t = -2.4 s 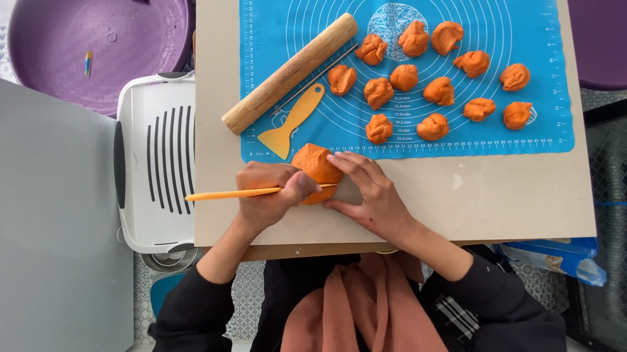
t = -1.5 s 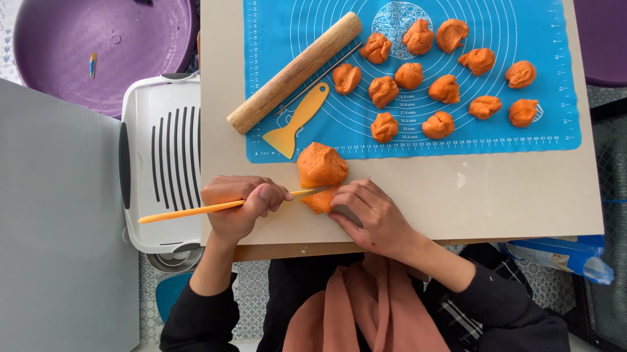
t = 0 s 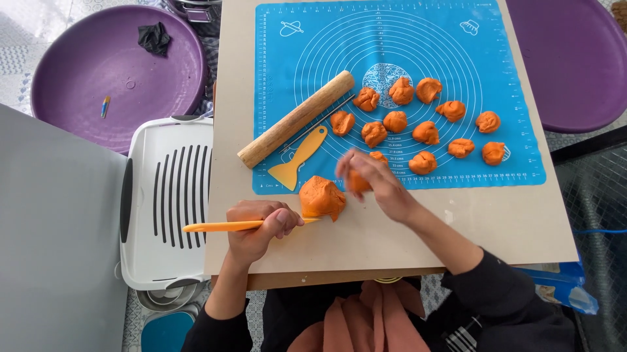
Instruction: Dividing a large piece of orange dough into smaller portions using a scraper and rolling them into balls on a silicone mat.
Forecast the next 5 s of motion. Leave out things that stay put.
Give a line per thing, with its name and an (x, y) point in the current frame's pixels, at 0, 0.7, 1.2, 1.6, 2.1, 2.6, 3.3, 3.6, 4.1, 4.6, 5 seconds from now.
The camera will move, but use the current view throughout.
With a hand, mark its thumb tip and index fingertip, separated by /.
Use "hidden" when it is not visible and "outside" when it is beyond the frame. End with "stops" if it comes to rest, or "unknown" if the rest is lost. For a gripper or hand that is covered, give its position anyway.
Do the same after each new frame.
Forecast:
large yellow scraper: (259, 224) (256, 224) (244, 247) (288, 236) (313, 222) (322, 209) (280, 249) (283, 251) (290, 254) stops
small orange dough piece: (358, 181) (338, 153) stops
small orange dough piece: hidden hidden hidden hidden hidden hidden (377, 212) (386, 218) (444, 197) (498, 177) (484, 177)
left hand: (283, 211)/(281, 237) (283, 210)/(285, 236) (236, 231)/(271, 250) (300, 216)/(316, 240) (338, 194)/(337, 230) (342, 183)/(349, 209) (303, 222)/(302, 252) (302, 226)/(308, 246) (306, 232)/(310, 251) (309, 233)/(312, 250) (308, 233)/(304, 256)
right hand: (354, 157)/(339, 183) (332, 171)/(326, 151) (331, 213)/(338, 185) (330, 219)/(339, 206) (329, 219)/(342, 214) (332, 221)/(345, 218) (399, 188)/(372, 210) (387, 193)/(375, 214) (436, 210)/(438, 187) (487, 179)/(506, 175) (469, 186)/(500, 169)

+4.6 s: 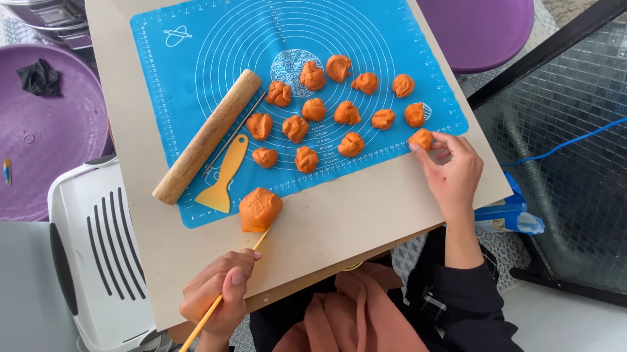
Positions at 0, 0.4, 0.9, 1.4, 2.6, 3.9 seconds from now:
large yellow scraper: (227, 286) (220, 292) (212, 305) (202, 304) (114, 302) (214, 261)
small orange dough piece: (421, 140) (409, 144) stops
left hand: (238, 265)/(251, 278) (233, 267)/(240, 289) (234, 271)/(245, 284) (221, 273)/(235, 287) (93, 280)/(138, 295) (211, 231)/(245, 250)
right hand: (412, 144)/(428, 136) (398, 156)/(420, 132) (404, 150)/(419, 134) (405, 149)/(419, 134) (247, 228)/(253, 191) (262, 240)/(272, 216)

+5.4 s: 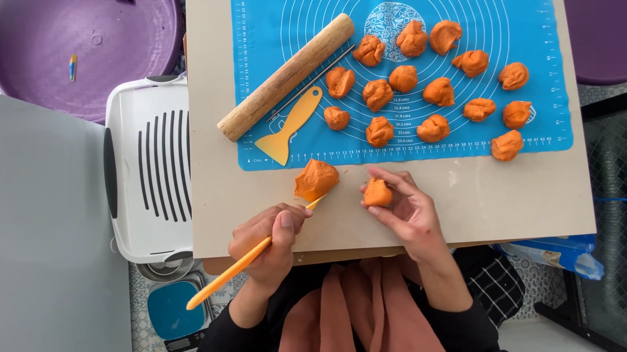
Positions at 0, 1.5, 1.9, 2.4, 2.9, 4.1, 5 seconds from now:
large yellow scraper: (267, 242) (260, 246) (207, 257) (235, 256) (282, 235) (275, 230) (280, 249)
small orange dough piece: (377, 194) (463, 145) stops
small orange dough piece: hidden hidden hidden hidden hidden (354, 193) (396, 175)
left hand: (283, 211)/(300, 231) (281, 214)/(292, 241) (200, 227)/(231, 244) (228, 233)/(258, 253) (294, 195)/(310, 227) (296, 198)/(310, 209) (301, 218)/(306, 243)
right hand: (368, 208)/(370, 169) (443, 157)/(470, 139) (327, 193)/(294, 161) (307, 210)/(325, 171) (316, 205)/(328, 189) (354, 194)/(358, 181) (423, 157)/(401, 203)

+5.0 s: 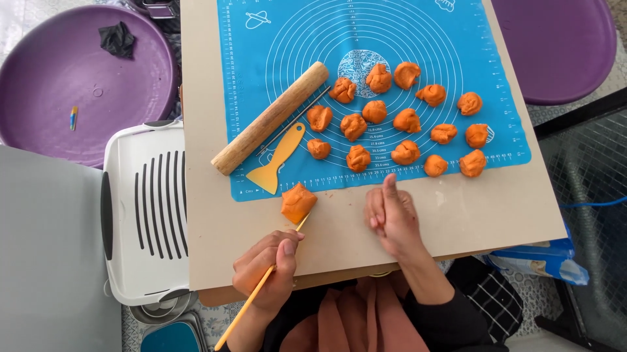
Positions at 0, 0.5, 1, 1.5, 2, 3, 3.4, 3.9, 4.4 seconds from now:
large yellow scraper: (271, 270) (266, 266) (199, 280) (205, 280) (261, 258) (282, 268) (225, 290) (219, 288) (193, 297)
large orange dough lump: (298, 203) (298, 203) (298, 203) (291, 217) (291, 215) (283, 212) stops
small orange dough piece: (375, 196) (395, 186) stops
small orange dough piece: hidden hidden hidden hidden hidden (320, 226) (364, 224) (348, 200) (351, 195)
left hand: (288, 240)/(295, 263) (286, 237)/(295, 254) (220, 247)/(238, 269) (211, 255)/(241, 266) (281, 224)/(295, 237) (306, 232)/(310, 255) (251, 259)/(265, 275) (246, 258)/(262, 273) (209, 267)/(232, 281)
right hand: (395, 178)/(381, 221) (385, 195)/(395, 168) (325, 210)/(282, 187) (289, 235)/(298, 199) (300, 228)/(308, 210) (313, 231)/(321, 221) (362, 193)/(366, 230) (337, 210)/(349, 189) (301, 221)/(269, 202)

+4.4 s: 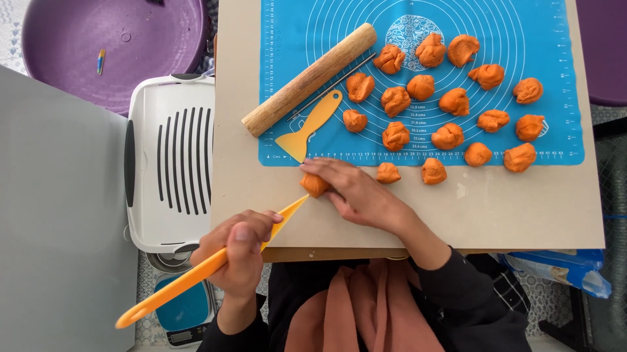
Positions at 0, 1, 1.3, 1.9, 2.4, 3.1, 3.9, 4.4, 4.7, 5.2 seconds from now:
large yellow scraper: (231, 252) (292, 210) (301, 197) (251, 235) (218, 181) (231, 56) (260, 59) stops
large orange dough lump: (315, 183) (317, 177) (316, 178) (315, 180) (310, 177) (319, 180) (325, 180) (329, 182) (332, 183) (337, 185)
small orange dough piece: hidden hidden (331, 194) (348, 156) stops
left hand: (243, 225)/(262, 243) (306, 173)/(328, 194) (315, 164)/(335, 178) (259, 205)/(274, 234) (175, 113)/(190, 122) (161, 69)/(162, 77) (330, 186)/(338, 181) (357, 182)/(364, 174) (359, 176)/(360, 177) (336, 191)/(347, 182)
right hand: (330, 193)/(301, 169) (320, 196)/(326, 189) (322, 199)/(329, 193) (343, 161)/(345, 144) (304, 195)/(294, 167) (314, 200)/(299, 180) (406, 170)/(396, 161) (401, 175)/(391, 168) (398, 179)/(388, 172) (395, 180)/(386, 171)

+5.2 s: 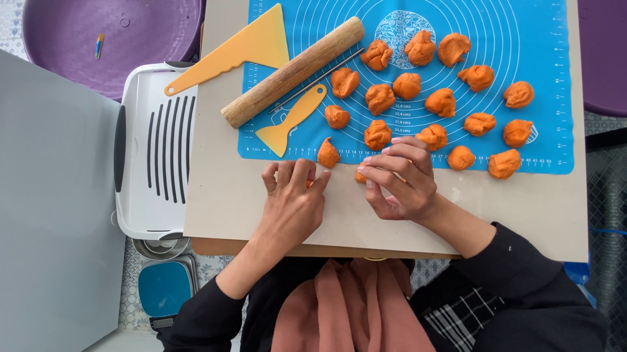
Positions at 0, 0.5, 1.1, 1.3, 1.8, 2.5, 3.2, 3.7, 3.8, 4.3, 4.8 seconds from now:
large orange dough lump: (309, 182) (309, 182) (309, 182) (305, 183) (297, 187) (307, 192) hidden hidden hidden (277, 216) hidden
left hand: (312, 188)/(324, 180) (338, 187)/(336, 199) (358, 182)/(352, 191) (327, 187)/(331, 191) (300, 201)/(298, 196) (313, 195)/(310, 190) (301, 180)/(292, 150) (299, 202)/(285, 161) (287, 174)/(264, 135) (291, 210)/(262, 172) (303, 213)/(289, 177)
right hand: (369, 180)/(359, 171) (376, 178)/(365, 170) (373, 179)/(357, 161) (367, 183)/(355, 164) (356, 183)/(349, 169) (341, 206)/(342, 200) (335, 213)/(335, 207) stops

